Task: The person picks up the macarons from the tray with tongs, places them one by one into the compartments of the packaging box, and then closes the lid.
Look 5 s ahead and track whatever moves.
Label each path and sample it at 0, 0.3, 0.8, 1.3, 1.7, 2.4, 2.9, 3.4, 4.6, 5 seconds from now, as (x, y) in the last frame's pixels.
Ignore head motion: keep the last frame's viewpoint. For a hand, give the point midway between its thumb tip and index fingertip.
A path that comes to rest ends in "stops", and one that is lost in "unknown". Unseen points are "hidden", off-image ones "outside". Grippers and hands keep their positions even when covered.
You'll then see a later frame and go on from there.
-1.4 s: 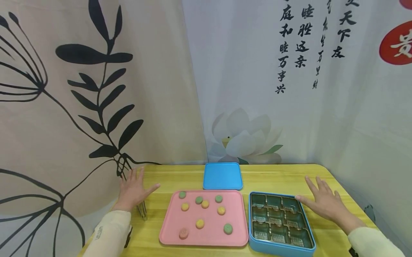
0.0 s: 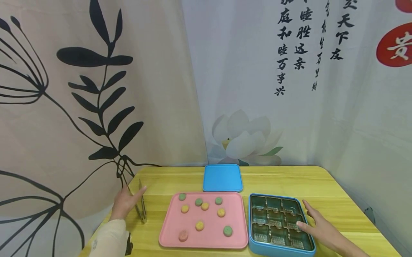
metal tongs: (139, 201) (139, 201) (139, 201) (138, 200) (137, 200) (138, 198) (137, 198) (137, 197) (134, 192) (142, 184)
left hand: (132, 185) (132, 190) (132, 197) (135, 200) (138, 203) (140, 206) (140, 205) (138, 208) (130, 203) (135, 191)
right hand: (296, 209) (298, 215) (298, 220) (298, 224) stops

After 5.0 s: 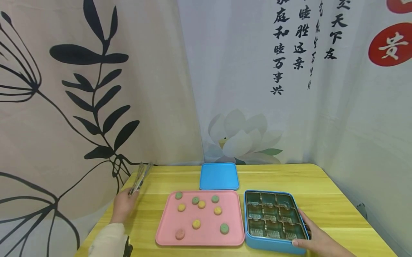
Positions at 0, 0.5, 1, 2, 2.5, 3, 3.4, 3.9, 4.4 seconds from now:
metal tongs: (138, 182) (154, 177) (170, 182) (185, 199) (190, 208) (191, 210) (193, 212) stops
left hand: (132, 190) (146, 187) (160, 189) (174, 203) (177, 214) (179, 215) (180, 218) stops

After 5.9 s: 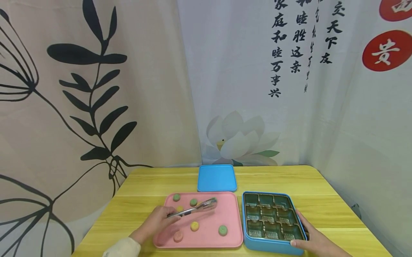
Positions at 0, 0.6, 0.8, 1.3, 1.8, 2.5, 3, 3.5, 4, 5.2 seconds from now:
metal tongs: (191, 210) (203, 209) (210, 209) (225, 215) (232, 222) (224, 211) (203, 197) (184, 194) (173, 201) (168, 224)
yellow macaron: (213, 204) (227, 204) (234, 206) (250, 213) (258, 222) hidden hidden hidden hidden hidden
left hand: (176, 218) (186, 216) (192, 217) (207, 222) (214, 228) (206, 219) (190, 205) (170, 200) (158, 208) (151, 230)

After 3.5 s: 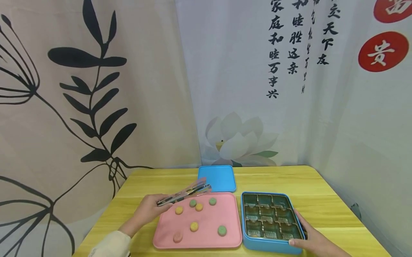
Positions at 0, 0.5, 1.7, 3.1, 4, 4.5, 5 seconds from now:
metal tongs: (183, 194) (172, 202) (167, 224) (169, 225) (176, 216) (191, 208) (211, 205)
yellow macaron: (194, 226) (194, 226) (194, 226) (192, 222) (199, 212) (214, 205) (234, 203)
left hand: (170, 201) (158, 209) (151, 230) (153, 232) (160, 223) (171, 217) (193, 212)

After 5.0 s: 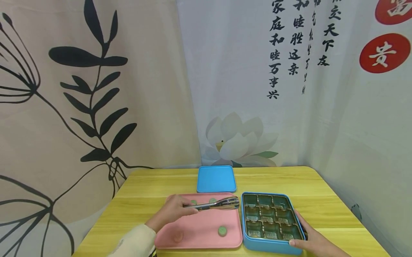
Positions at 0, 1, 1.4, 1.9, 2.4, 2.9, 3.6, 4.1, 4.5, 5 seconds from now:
metal tongs: (211, 205) (248, 217) (245, 214) (238, 207) (227, 203) (213, 200) (198, 202) (195, 211) (194, 219) (195, 227)
yellow macaron: (235, 203) (272, 235) stops
left hand: (193, 212) (229, 221) (226, 217) (218, 214) (209, 210) (198, 207) (180, 210) (178, 219) (178, 225) (178, 232)

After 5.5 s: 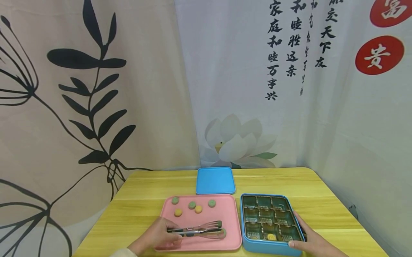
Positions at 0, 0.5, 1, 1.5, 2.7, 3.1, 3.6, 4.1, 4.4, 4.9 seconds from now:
metal tongs: (196, 230) (195, 229) (194, 226) (198, 218) (236, 206) (255, 213) (266, 222) (263, 218) (258, 213) (235, 204)
green macaron: (221, 233) (219, 229) (218, 222) (222, 214) (261, 204) (281, 214) (292, 225) (287, 238) stops
left hand: (178, 237) (179, 236) (178, 233) (181, 226) (219, 213) (236, 218) (245, 224) (243, 222) (238, 219) (218, 211)

